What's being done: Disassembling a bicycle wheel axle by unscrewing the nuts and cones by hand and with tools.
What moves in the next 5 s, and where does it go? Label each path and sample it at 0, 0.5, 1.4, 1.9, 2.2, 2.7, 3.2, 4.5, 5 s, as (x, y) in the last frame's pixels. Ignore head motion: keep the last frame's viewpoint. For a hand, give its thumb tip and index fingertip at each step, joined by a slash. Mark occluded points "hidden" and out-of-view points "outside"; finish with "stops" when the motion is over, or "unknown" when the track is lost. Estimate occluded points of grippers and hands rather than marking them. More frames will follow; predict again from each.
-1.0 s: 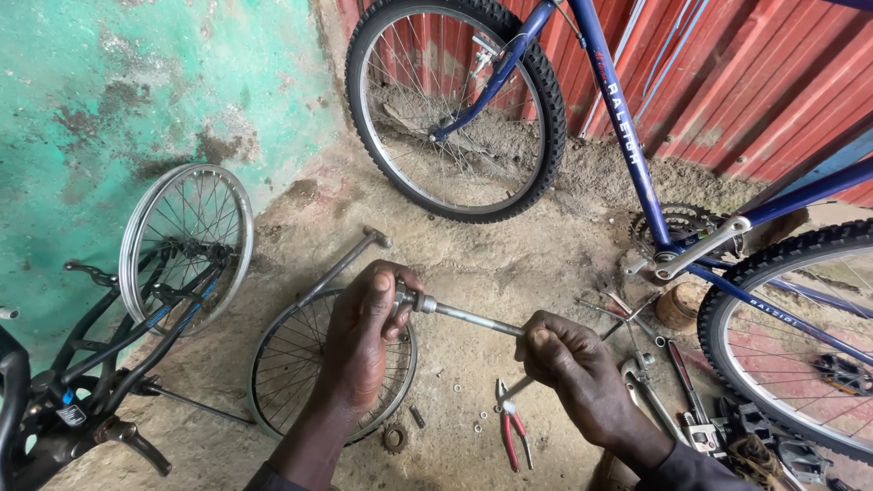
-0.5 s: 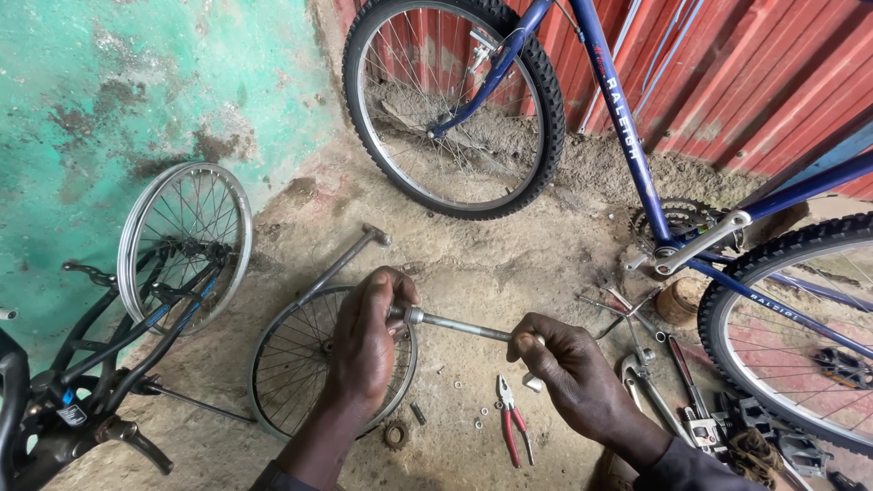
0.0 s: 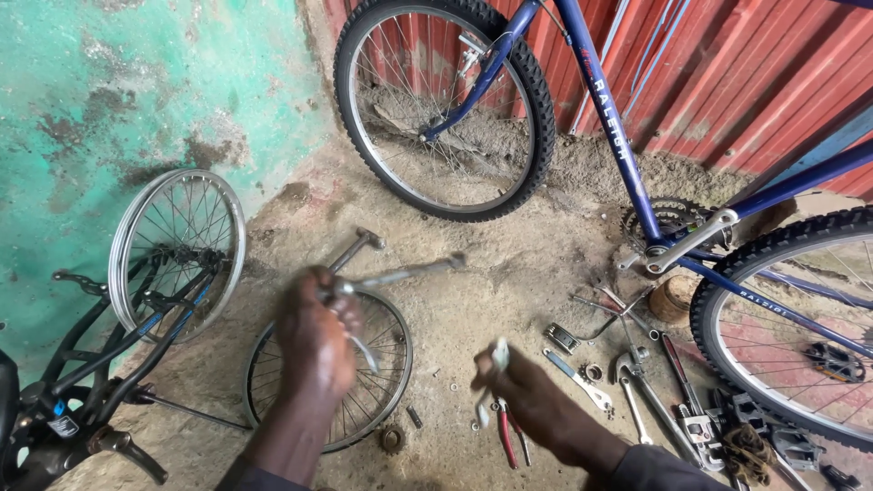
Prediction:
steel wheel axle with nuts and cones: (396, 276) (412, 311) (431, 332) (441, 383) (435, 354) (460, 307) (451, 321) (440, 327) (432, 393)
L-shaped socket wrench: (491, 383) (494, 337) (497, 347) (508, 379) (514, 399) (546, 385) (530, 355) (523, 354) (595, 438)
flat steel spanner: (357, 342) (351, 358) (370, 380) (375, 366) (378, 356) (384, 337) (373, 312) (361, 310) hidden
left hand: (316, 277)/(331, 287) (323, 277)/(343, 297) (362, 300)/(373, 317) (420, 324)/(416, 347) (370, 296)/(378, 327) (373, 293)/(398, 290) (364, 286)/(399, 296) (352, 289)/(380, 302) (418, 327)/(420, 352)
right hand: (488, 364)/(473, 373) (481, 352)/(483, 350) (490, 359)/(490, 362) (479, 408)/(477, 423) (476, 416)/(474, 415) (526, 339)/(507, 340) (506, 358)/(495, 347) (508, 365)/(509, 362) (457, 435)/(465, 450)

